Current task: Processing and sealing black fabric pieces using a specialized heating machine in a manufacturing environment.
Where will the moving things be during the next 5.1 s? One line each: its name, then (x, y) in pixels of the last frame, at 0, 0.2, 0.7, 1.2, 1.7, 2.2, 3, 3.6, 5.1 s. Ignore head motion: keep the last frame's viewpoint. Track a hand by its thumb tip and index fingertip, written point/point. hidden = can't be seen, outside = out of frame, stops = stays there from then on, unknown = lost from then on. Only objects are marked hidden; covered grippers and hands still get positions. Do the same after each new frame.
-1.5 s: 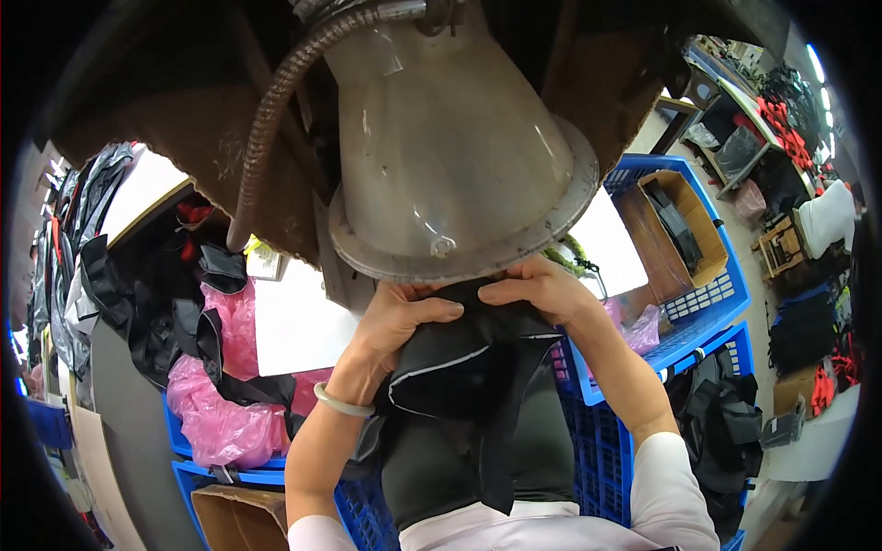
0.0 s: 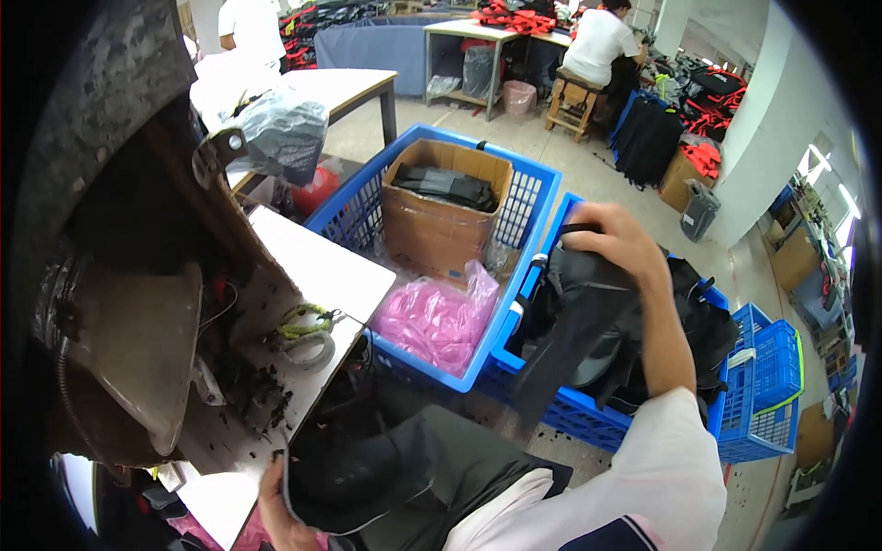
black fabric piece: (579, 314) (637, 295) (637, 295) (637, 295) (637, 295) (637, 295) (637, 295) (637, 295) hidden
black fabric piece: (358, 475) (406, 432) (531, 286) (467, 403) (456, 416) (396, 409) (372, 417) (352, 440) (639, 289)
black fabric piece: hidden hidden (523, 472) (428, 492) (381, 504) (301, 500) (280, 474) (285, 463) (501, 375)
left hand: (279, 479)/(294, 450) (352, 398)/(360, 388) (508, 400)/(506, 372) (409, 459)/(403, 445) (353, 454)/(347, 445) (285, 447)/(279, 436) (238, 421)/(232, 407) (224, 417)/(224, 412) (484, 420)/(487, 425)
right hand: (571, 246)/(571, 240) (518, 420)/(500, 359) (519, 193)/(527, 183) (390, 428)/(392, 418) (365, 451)/(360, 434) (295, 429)/(289, 421) (247, 398)/(241, 394) (234, 391)/(230, 389) (504, 287)/(510, 246)

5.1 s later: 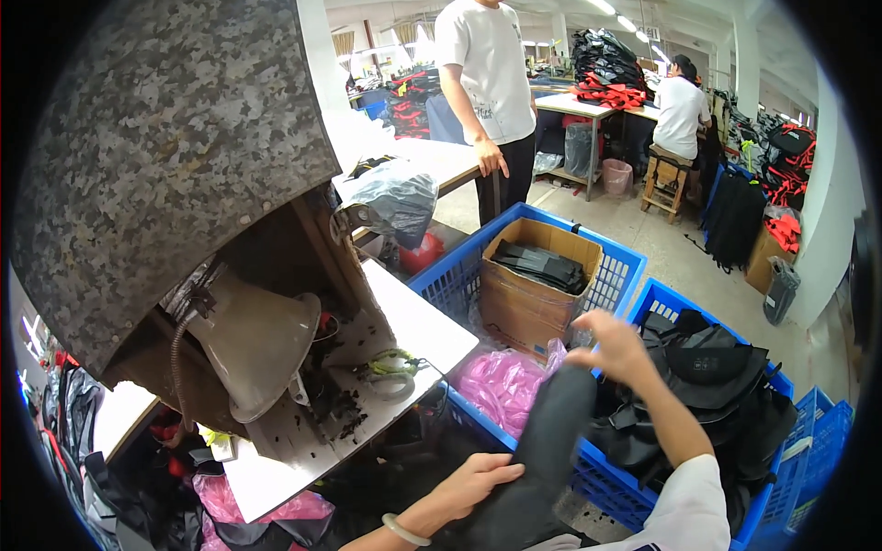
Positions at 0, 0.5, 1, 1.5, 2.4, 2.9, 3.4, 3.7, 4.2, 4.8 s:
black fabric piece: (551, 434) (479, 491) (443, 465) (416, 452) (411, 446) (392, 474) (649, 399) (636, 382) stops
black fabric piece: hidden (414, 510) (371, 492) (347, 472) (343, 463) (323, 456) (420, 469) (537, 378) (613, 419) (431, 469)
black fabric piece: hidden hidden hidden hidden hidden hidden hidden hidden (534, 526) (360, 509)
left hand: (526, 469)/(528, 475) (404, 472)/(403, 473) (371, 463)/(369, 454) (335, 432)/(332, 421) (318, 431)/(313, 416) (303, 421)/(302, 413) (385, 438)/(396, 433) (496, 419)/(481, 401) (559, 440)/(560, 450) (372, 469)/(372, 467)
right hand: (570, 360)/(581, 325) (410, 469)/(415, 459) (378, 447)/(382, 443) (342, 414)/(337, 413) (335, 403)/(330, 398) (322, 406)/(318, 407) (669, 338)/(660, 309) (536, 426)/(557, 390) (585, 436)/(560, 398) (380, 455)/(381, 447)

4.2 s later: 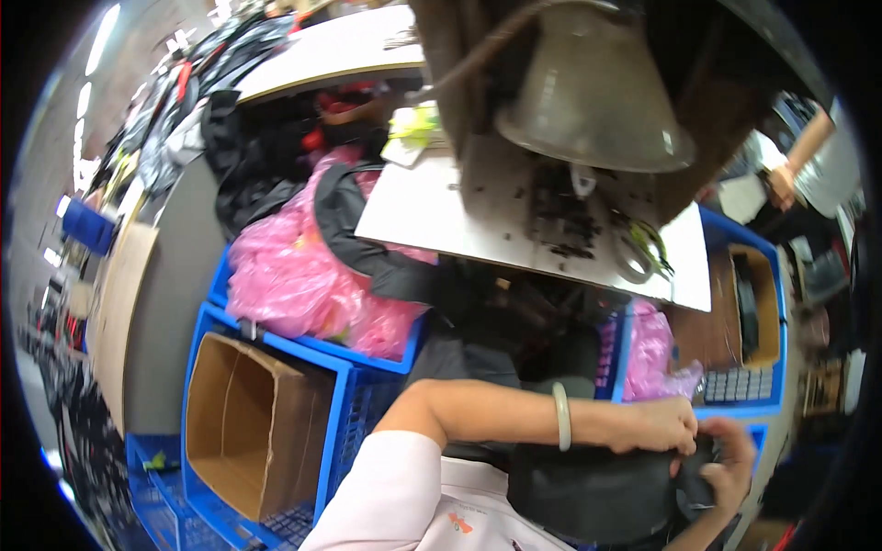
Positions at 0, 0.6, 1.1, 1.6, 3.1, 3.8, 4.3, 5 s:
black fabric piece: (696, 475) (577, 356) (585, 322) (585, 313) (716, 484) (716, 484) hidden hidden
black fabric piece: (593, 493) (500, 335) (514, 282) (508, 276) (662, 347) (650, 427) (621, 377) (593, 311)
black fabric piece: hidden hidden hidden hidden hidden (588, 429) (569, 382) (507, 302)
left hand: (691, 455)/(681, 462) (556, 313)/(550, 307) (551, 249)/(555, 244) (535, 203)/(541, 201) (637, 361)/(638, 345) (646, 387)/(645, 382) (572, 343)/(575, 349) (548, 279)/(548, 274)
right hand: (703, 474)/(714, 423) (572, 306)/(577, 299) (576, 253)/(569, 246) (581, 222)/(571, 200) (649, 404)/(661, 387) (637, 402)/(645, 380) (600, 327)/(602, 322) (573, 280)/(572, 275)

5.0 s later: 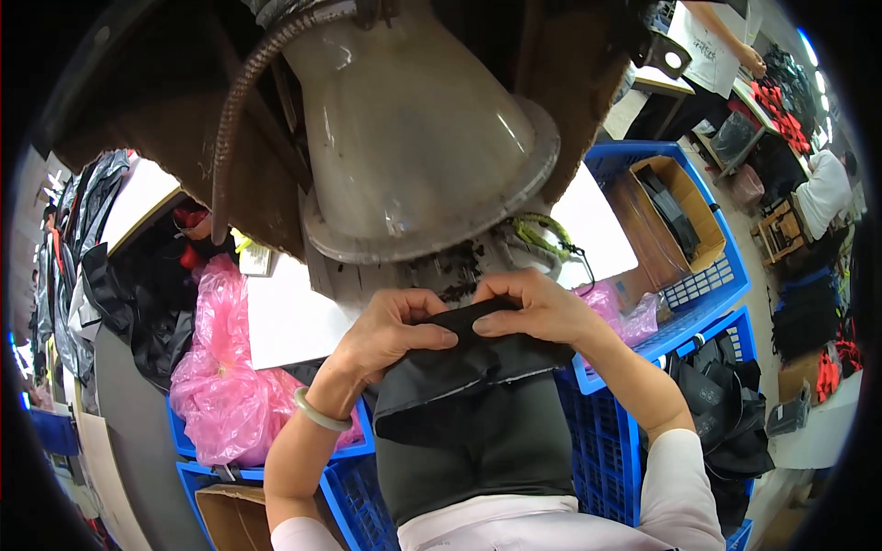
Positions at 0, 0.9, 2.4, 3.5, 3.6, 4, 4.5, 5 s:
black fabric piece: (517, 351) (500, 324) (671, 449) hidden hidden hidden hidden hidden
black fabric piece: (420, 383) (400, 348) (668, 399) (578, 420) (566, 415) (479, 485) (564, 465) (570, 416)
black fabric piece: hidden hidden hidden (509, 493) (503, 490) (417, 440) (511, 494) (492, 435)
black fabric piece: hidden hidden hidden hidden hidden (336, 430) (333, 480) hidden
left hand: (454, 341)/(452, 331) (424, 272)/(419, 246) (652, 381)/(648, 378) (566, 443)/(543, 448) (546, 438)/(533, 442) (305, 421)/(301, 420) (537, 451)/(539, 434) (523, 377)/(507, 360)
right hand: (480, 330)/(479, 320) (465, 257)/(447, 235) (649, 468)/(664, 443) (570, 456)/(572, 432) (551, 456)/(556, 437) (480, 477)/(487, 465) (547, 417)/(553, 405) (543, 365)/(550, 359)

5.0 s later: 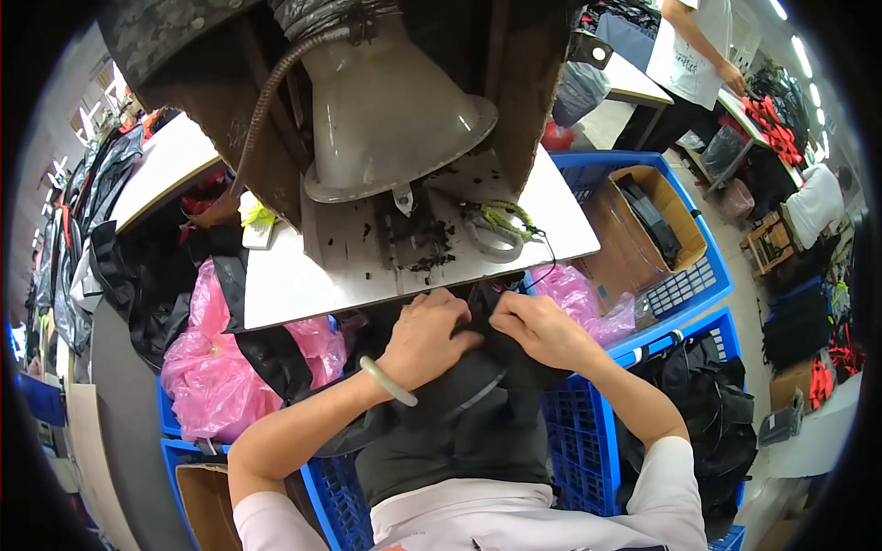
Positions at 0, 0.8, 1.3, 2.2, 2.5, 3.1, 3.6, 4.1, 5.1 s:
black fabric piece: (524, 365) (465, 294) (458, 285) (457, 277) (457, 280) (668, 394) hidden hidden hidden
black fabric piece: (455, 393) (378, 276) (376, 265) (383, 268) (381, 276) (525, 307) (668, 369) (531, 366) (431, 219)
black fabric piece: hidden hidden hidden hidden hidden (357, 362) (599, 482) (462, 380) (385, 302)
left hand: (483, 336)/(469, 321) (408, 271)/(412, 261) (397, 250)/(397, 223) (396, 226)/(394, 209) (392, 226)/(388, 211) (522, 277)/(530, 280) (610, 451)/(611, 439) (466, 335)/(461, 323) (404, 241)/(402, 224)
right hand: (500, 323)/(508, 319) (436, 254)/(428, 254) (435, 219)/(421, 207) (427, 211)/(418, 207) (424, 211)/(415, 207) (602, 414)/(622, 351) (675, 315)/(688, 290) (481, 328)/(489, 318) (431, 230)/(415, 210)

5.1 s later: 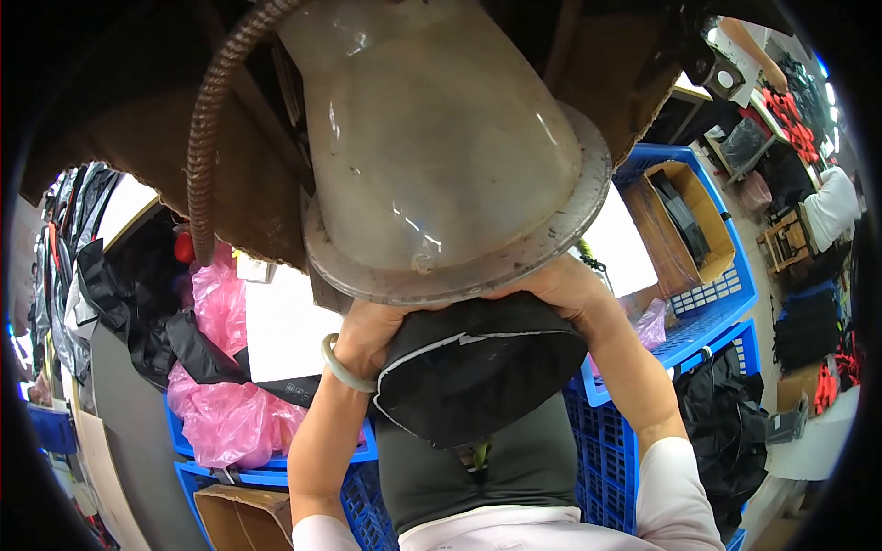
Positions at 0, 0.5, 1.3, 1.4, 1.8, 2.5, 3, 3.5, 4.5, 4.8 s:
black fabric piece: (531, 351) (555, 350) hidden hidden hidden hidden hidden hidden hidden hidden
black fabric piece: (427, 372) (432, 359) (518, 424) (569, 429) (720, 438) (603, 434) (534, 415) (585, 424) (538, 366) (520, 331)
black fabric piece: hidden hidden hidden hidden hidden (518, 476) (484, 451) (469, 437) (445, 411) (429, 379)
left hand: (449, 296)/(443, 265) (436, 280)/(433, 249) (516, 374)/(531, 371) (571, 369)/(585, 372) (625, 508)/(635, 483) (556, 447)/(561, 437) (489, 444)/(471, 447) (491, 415)/(482, 427) (474, 348)/(476, 335) (454, 305)/(452, 272)
right hand: (488, 289)/(462, 253) (478, 265)/(464, 248) (736, 453)/(765, 427) (652, 485)/(682, 440) (753, 379)/(748, 374) (578, 441)/(587, 414) (502, 418)/(491, 408) (515, 448)/(520, 427) (502, 340)/(497, 325) (485, 290)/(468, 277)

